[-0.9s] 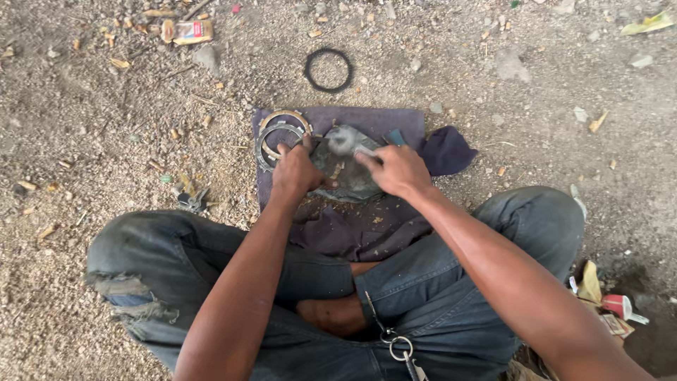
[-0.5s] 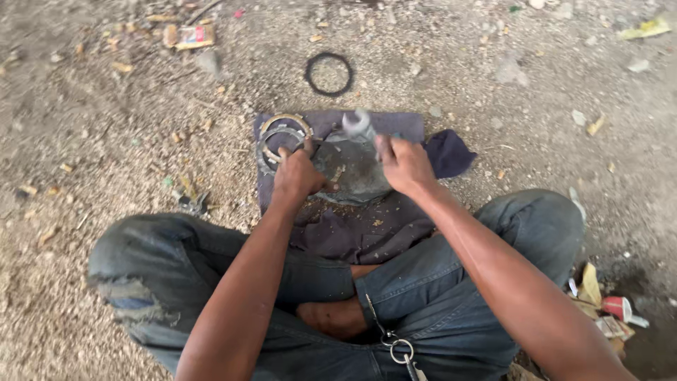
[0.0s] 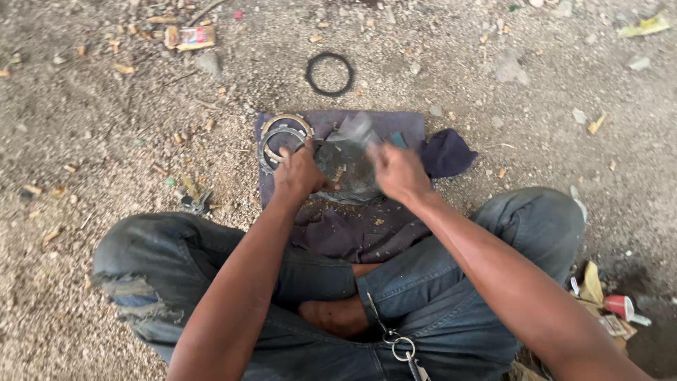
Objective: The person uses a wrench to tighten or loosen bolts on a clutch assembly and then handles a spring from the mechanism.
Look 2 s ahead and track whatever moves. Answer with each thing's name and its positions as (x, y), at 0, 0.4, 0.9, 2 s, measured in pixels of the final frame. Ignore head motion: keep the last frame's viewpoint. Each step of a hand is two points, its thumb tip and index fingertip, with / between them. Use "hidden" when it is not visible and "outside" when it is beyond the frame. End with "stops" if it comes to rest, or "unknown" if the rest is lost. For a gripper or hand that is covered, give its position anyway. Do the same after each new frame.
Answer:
silver open-end wrench: (367, 138) (360, 161) (361, 143) (362, 142)
right hand: (368, 150)/(380, 164) (367, 171)/(377, 175) (369, 154)/(379, 163) (373, 164)/(378, 163)

